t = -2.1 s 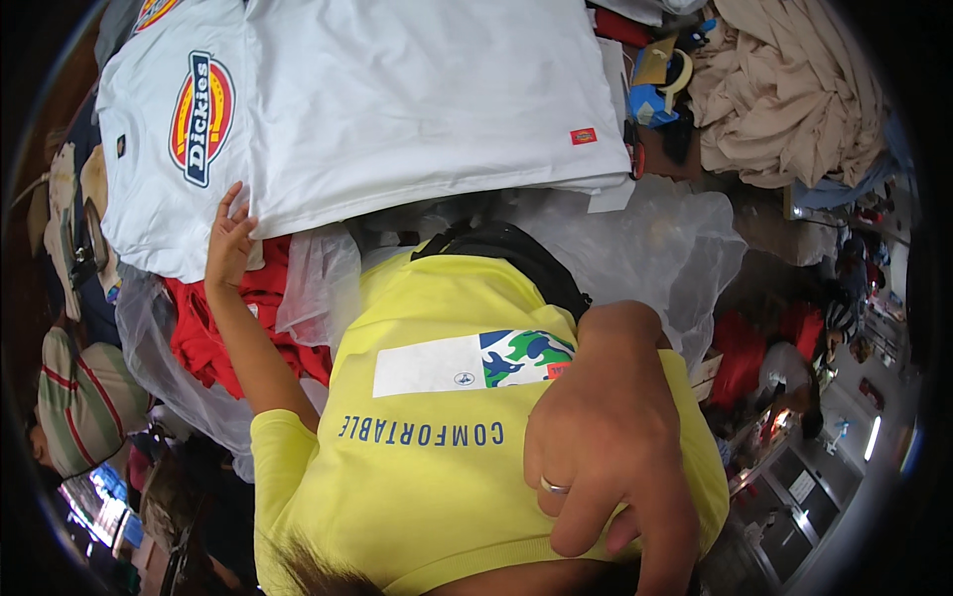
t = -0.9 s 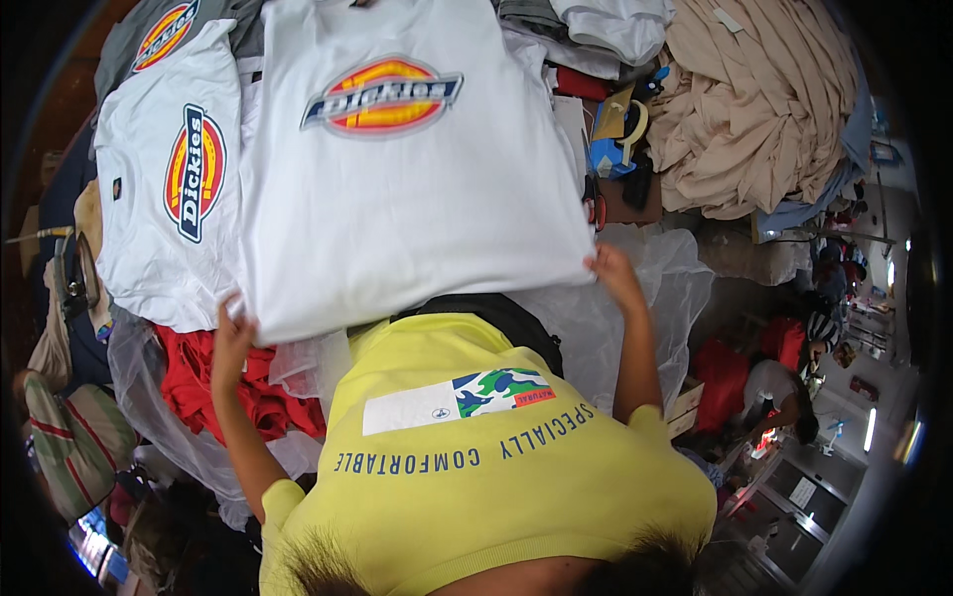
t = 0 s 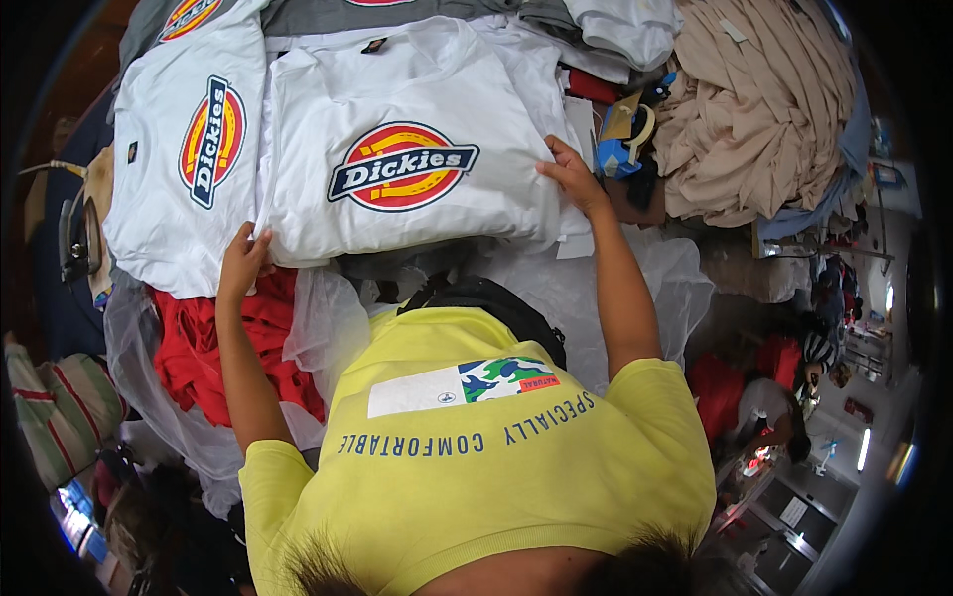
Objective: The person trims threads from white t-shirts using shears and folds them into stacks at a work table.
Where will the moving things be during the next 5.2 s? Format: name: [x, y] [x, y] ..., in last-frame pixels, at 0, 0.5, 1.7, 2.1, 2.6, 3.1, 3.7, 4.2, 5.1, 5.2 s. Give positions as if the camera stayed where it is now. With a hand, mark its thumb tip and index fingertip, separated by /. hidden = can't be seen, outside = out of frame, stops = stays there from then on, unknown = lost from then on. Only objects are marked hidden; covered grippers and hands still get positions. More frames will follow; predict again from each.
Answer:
white Dickies sleeveless shirt: [410, 171] [418, 219] [399, 191] [424, 248] [430, 191] [425, 181] [431, 189] [430, 189] [420, 191] [421, 189]
left hand: [268, 231]/[263, 234] [266, 276]/[259, 284] [288, 114]/[311, 112] [282, 293]/[306, 247] [296, 109]/[317, 106] [290, 99]/[310, 99] [310, 272]/[309, 259] [326, 263]/[320, 260] [271, 257]/[268, 250] [302, 216]/[304, 199]
right hand: [536, 167]/[529, 155] [561, 240]/[560, 228] [496, 117]/[472, 126] [599, 200]/[580, 181] [563, 122]/[562, 113] [548, 86]/[524, 90] [561, 255]/[556, 249] [530, 257]/[532, 241] [566, 276]/[566, 272] [566, 219]/[571, 206]

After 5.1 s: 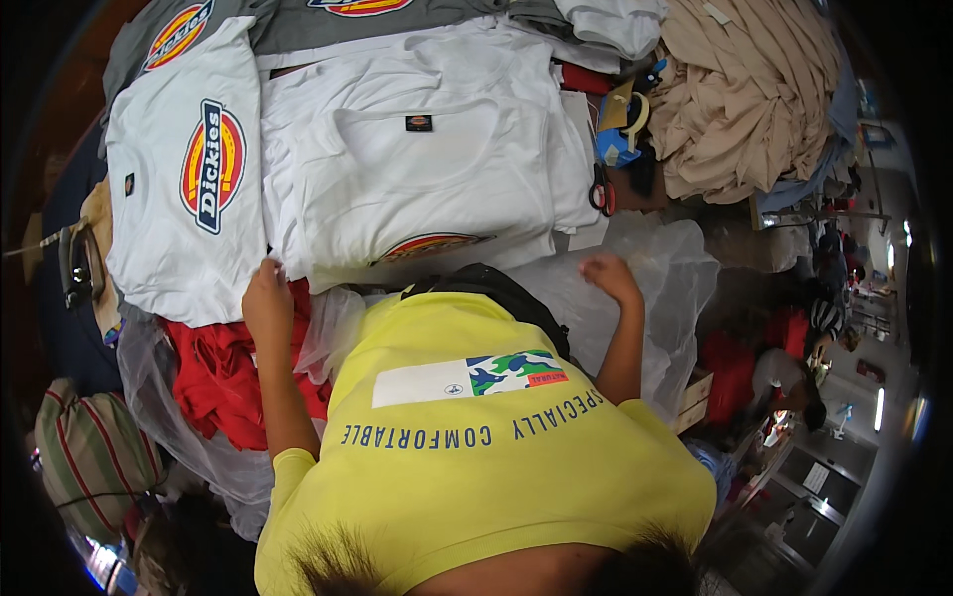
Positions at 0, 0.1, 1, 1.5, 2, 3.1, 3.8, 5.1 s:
white Dickies sleeveless shirt: [429, 197] [430, 195] [422, 193] [440, 233] [428, 190] stops
left hand: [285, 276]/[281, 269] [314, 231]/[315, 214] [317, 103]/[307, 107] [284, 237]/[261, 241] [317, 98]/[305, 105] [503, 221]/[509, 180] [326, 89]/[306, 94] [346, 124]/[330, 97]
right hand: [577, 267]/[576, 263] [573, 211]/[576, 198] [489, 113]/[502, 94] [608, 231]/[608, 205] [512, 89]/[518, 84] [496, 67]/[499, 68] [497, 69]/[502, 67] [490, 102]/[500, 71]

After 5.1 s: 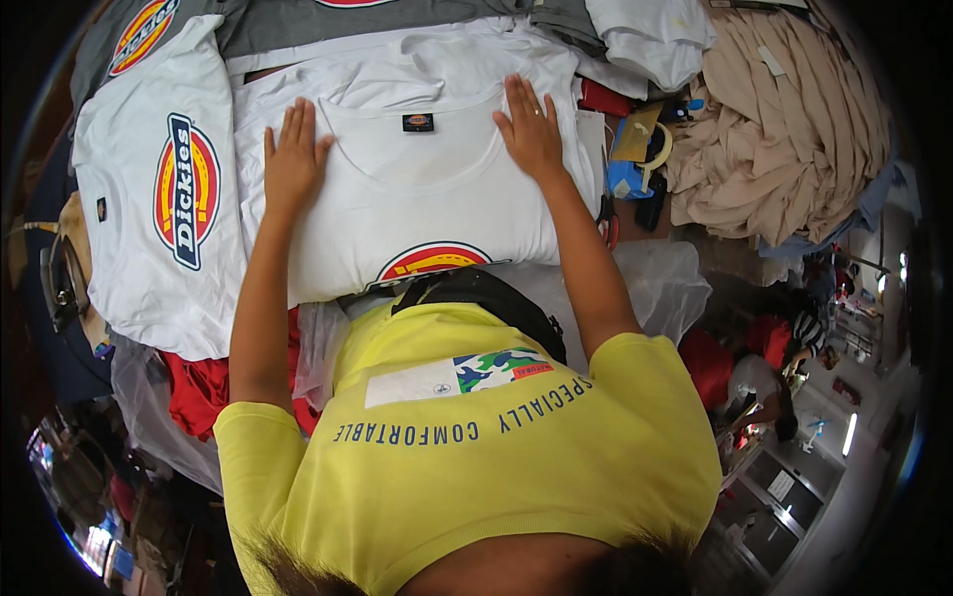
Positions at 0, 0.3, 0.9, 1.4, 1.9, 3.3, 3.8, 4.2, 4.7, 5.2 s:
white Dickies sleeveless shirt: [421, 209] [422, 210] [423, 225] [419, 218] [419, 204] [476, 220] [472, 224] [457, 220] stops
left hand: [331, 138]/[312, 106] [308, 100]/[297, 101] [284, 120]/[268, 122] [282, 97]/[274, 105] [313, 97]/[298, 103] [545, 100]/[538, 80] [474, 94]/[490, 87] [402, 154]/[415, 148] [407, 164]/[416, 139] [394, 166]/[415, 137]
right hand: [495, 115]/[510, 81] [504, 94]/[510, 78] [566, 103]/[571, 100] [559, 85]/[563, 86] [507, 87]/[524, 82] [540, 302]/[544, 292] [554, 291]/[566, 290] [536, 296]/[542, 298] stops

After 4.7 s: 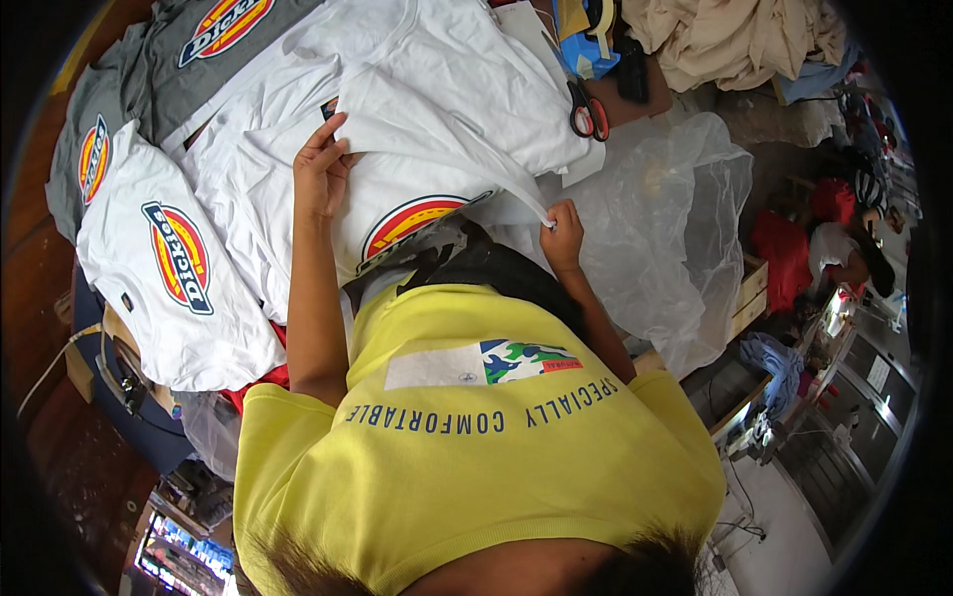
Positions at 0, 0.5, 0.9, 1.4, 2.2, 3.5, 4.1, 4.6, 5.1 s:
white Dickies sleeveless shirt: [420, 171] [423, 173] [423, 171] [439, 159] [360, 182] [373, 180] [367, 188] [364, 192] [379, 176]
left hand: [344, 143]/[344, 116] [334, 151]/[342, 116] [333, 148]/[341, 113] [430, 63]/[423, 29] [347, 287]/[325, 292] [416, 306]/[403, 287] [412, 325]/[407, 318] [403, 327]/[400, 324] [248, 220]/[230, 213]
right hand: [547, 217]/[552, 217] [549, 217]/[552, 217] [554, 221]/[558, 222] [570, 192]/[586, 180] [245, 164]/[240, 164] [362, 87]/[355, 67] [375, 48]/[375, 39] [361, 49]/[358, 36] [428, 34]/[424, 12]

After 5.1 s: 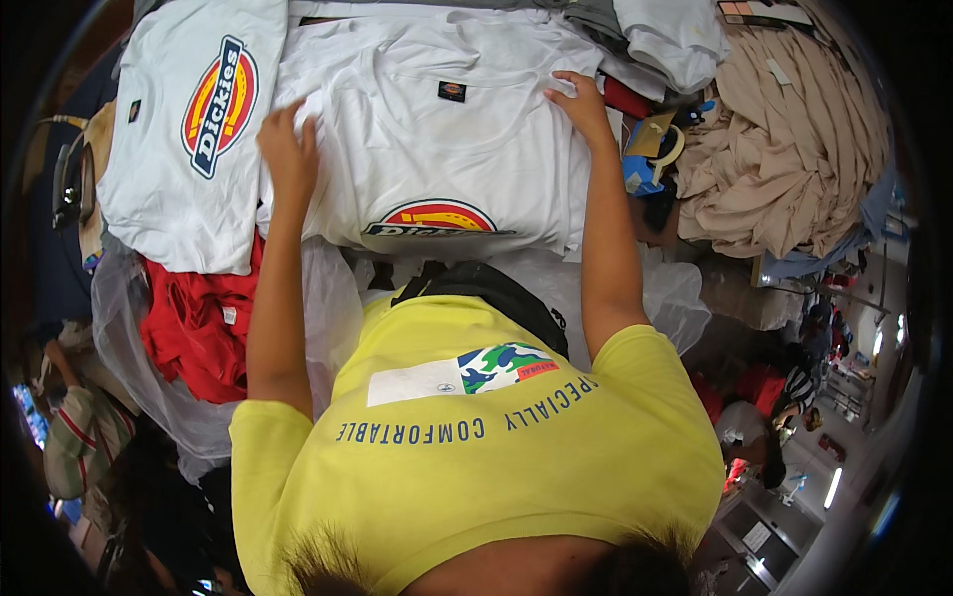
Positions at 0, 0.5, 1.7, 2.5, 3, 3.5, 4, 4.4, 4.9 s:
white Dickies sleeveless shirt: [439, 167] [446, 158] [439, 189] [462, 190] [460, 182] [455, 176] [455, 176] [457, 179] [450, 189]
red and black handled shears: [615, 210] [615, 210] [615, 210] [615, 209] [619, 221] [497, 195] [491, 193] [509, 186] [612, 186]
left hand: [313, 120]/[302, 101] [371, 13]/[353, 16] [326, 195]/[334, 189] [443, 175]/[437, 169] [433, 170]/[427, 168] [437, 177]/[432, 174] [434, 181]/[429, 178] [431, 192]/[426, 189] [300, 204]/[288, 182]
right hand: [544, 92]/[552, 74] [565, 57]/[571, 56] [554, 208]/[549, 200] [613, 212]/[622, 205] [608, 233]/[620, 207] [526, 227]/[512, 193] [521, 221]/[503, 190] [539, 212]/[528, 181] [614, 200]/[624, 184]

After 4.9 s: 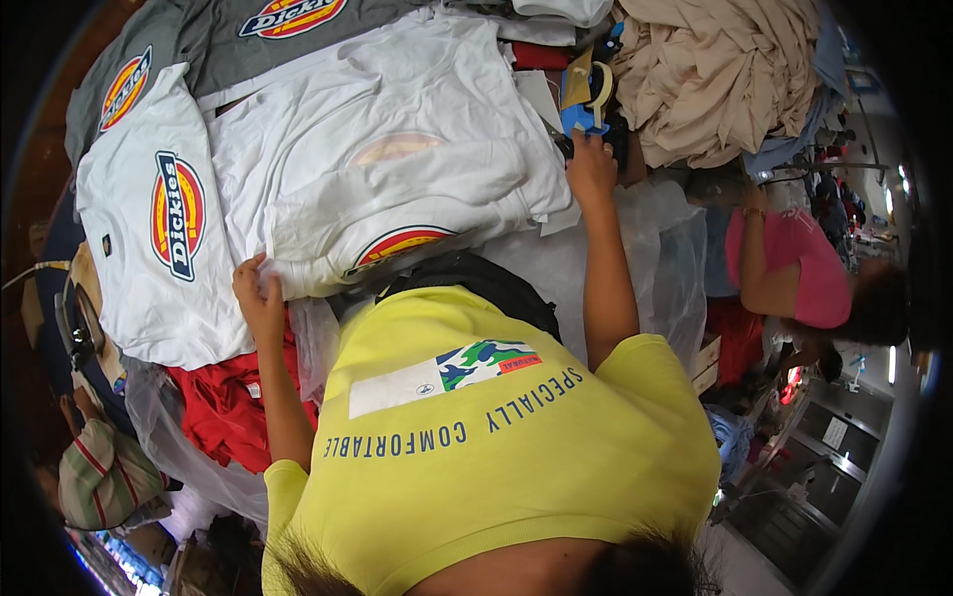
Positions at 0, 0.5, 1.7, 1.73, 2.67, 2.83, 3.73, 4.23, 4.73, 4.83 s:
white Dickies sleeveless shirt: [405, 209] [424, 211] [352, 168] [355, 164] [371, 169] [360, 170] [366, 175] [292, 201] [312, 126] [325, 118]
red and black handled shears: [563, 143] hidden [579, 165] [579, 165] [579, 165] hidden hidden hidden hidden hidden
left hand: [277, 274]/[260, 259] [295, 297]/[284, 288] [224, 299]/[216, 271] [222, 294]/[212, 266] [245, 325]/[247, 308] [201, 325]/[197, 307] [191, 232]/[207, 232] [54, 312]/[44, 263] unknown
right hand: [568, 156]/[572, 137] [590, 148]/[573, 136] [572, 232]/[566, 225] [566, 213]/[560, 202] [551, 210]/[551, 199] [580, 182]/[582, 173] [553, 112]/[536, 120] [709, 87]/[671, 48] outside outside

